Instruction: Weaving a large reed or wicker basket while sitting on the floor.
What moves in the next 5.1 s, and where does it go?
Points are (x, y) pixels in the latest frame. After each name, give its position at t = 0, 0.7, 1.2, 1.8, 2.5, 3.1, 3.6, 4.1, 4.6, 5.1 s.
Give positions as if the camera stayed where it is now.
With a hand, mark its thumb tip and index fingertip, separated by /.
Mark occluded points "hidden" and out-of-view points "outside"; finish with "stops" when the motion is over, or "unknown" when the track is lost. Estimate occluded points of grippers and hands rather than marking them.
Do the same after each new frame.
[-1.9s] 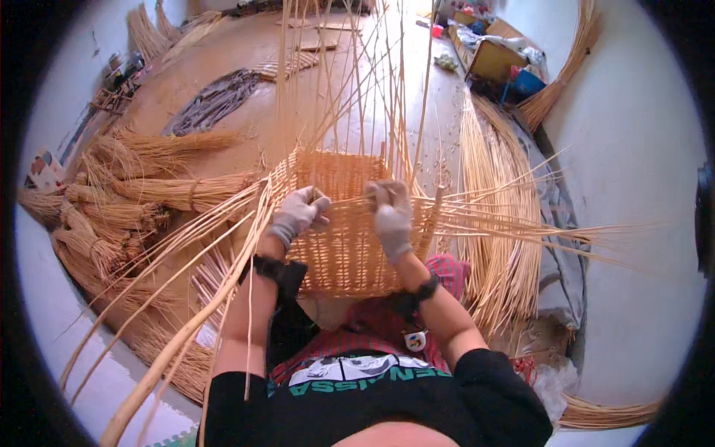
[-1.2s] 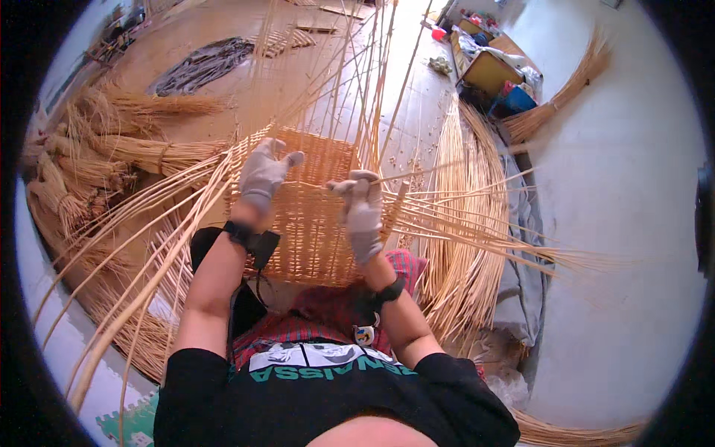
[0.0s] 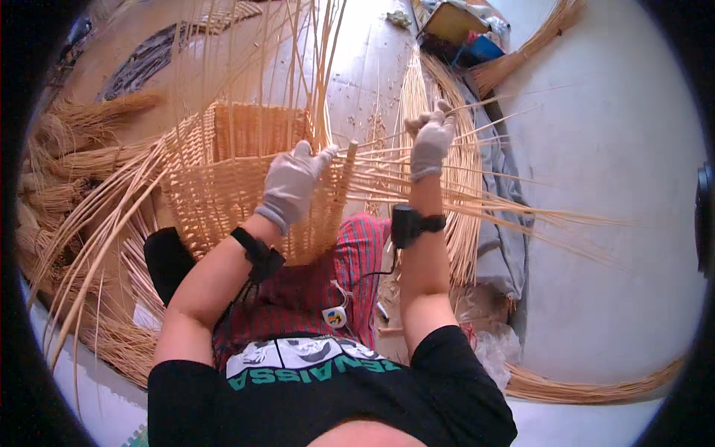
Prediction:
partly woven wicker basket: (255, 184) (257, 177) (258, 170) (267, 174) (270, 181) (269, 173) (252, 186) (259, 184) (256, 181) (254, 179)
left hand: (307, 170)/(331, 144) (383, 163)/(398, 144) (378, 166)/(391, 165) (345, 194)/(352, 143) (292, 154)/(294, 146) (364, 150)/(378, 121) (173, 198)/(160, 190) (150, 196)/(137, 182) (151, 195)/(139, 176) (204, 157)/(202, 125)
right hand: (438, 108)/(435, 104) (442, 136)/(437, 133) (434, 136)/(429, 132) (428, 131)/(424, 128) (356, 140)/(360, 129) (352, 146)/(360, 143) (356, 131)/(390, 120) (121, 270)/(91, 251) (271, 129)/(277, 120) (285, 149)/(291, 147)

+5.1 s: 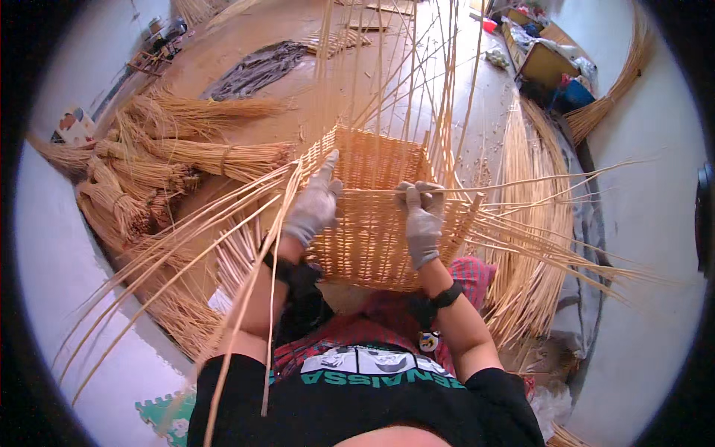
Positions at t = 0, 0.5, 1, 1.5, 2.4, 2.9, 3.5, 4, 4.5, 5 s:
left hand: (330, 181)/(330, 151) (342, 179)/(343, 171) (361, 168)/(347, 167) (393, 183)/(381, 197) (435, 191)/(428, 183) (271, 227)/(268, 215) (239, 174)/(249, 160) (315, 192)/(303, 166) (301, 202)/(296, 184) (311, 182)/(312, 178)
right hand: (409, 186)/(414, 185) (404, 166)/(406, 149) (441, 191)/(444, 191) (459, 180)/(465, 167) (492, 233)/(509, 214) (307, 269)/(296, 246) (412, 187)/(401, 195) (402, 189)/(402, 186) (320, 101)/(332, 73) (358, 160)/(350, 141)

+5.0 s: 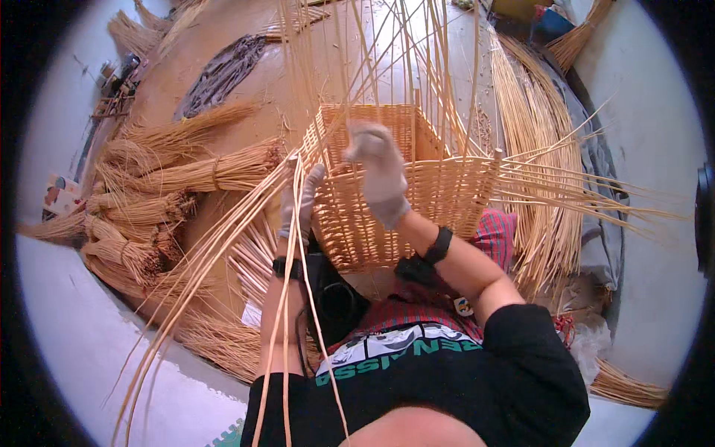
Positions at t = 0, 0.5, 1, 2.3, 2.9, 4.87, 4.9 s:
left hand: (313, 173)/(313, 169) (326, 165)/(322, 173) (360, 164)/(355, 172) (453, 178)/(471, 157) (304, 209)/(290, 190) (390, 152)/(385, 158) (387, 153)/(382, 160)
right hand: (361, 141)/(346, 123) (379, 178)/(373, 175) (419, 135)/(424, 117) (504, 155)/(512, 133) (305, 137)/(356, 123) (422, 114)/(421, 97) (418, 109)/(418, 91)

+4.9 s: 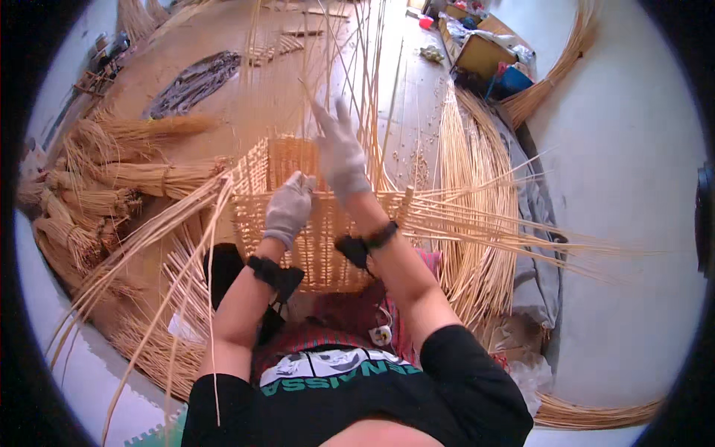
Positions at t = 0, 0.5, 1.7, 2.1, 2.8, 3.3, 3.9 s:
partly woven wicker basket: (313, 215) (313, 214) (322, 213) (318, 205) (295, 195) (283, 197) (299, 205)
left hand: (309, 180)/(303, 185) (352, 211)/(367, 175) (218, 193)/(207, 163) (172, 161)/(180, 147) (250, 208)/(240, 197) (253, 213)/(244, 199) (255, 211)/(242, 193)
right hand: (338, 141)/(340, 125) (388, 140)/(393, 119) (201, 307)/(206, 296) (261, 238)/(265, 236) (268, 284)/(249, 275) (220, 260)/(207, 254) (283, 177)/(276, 178)

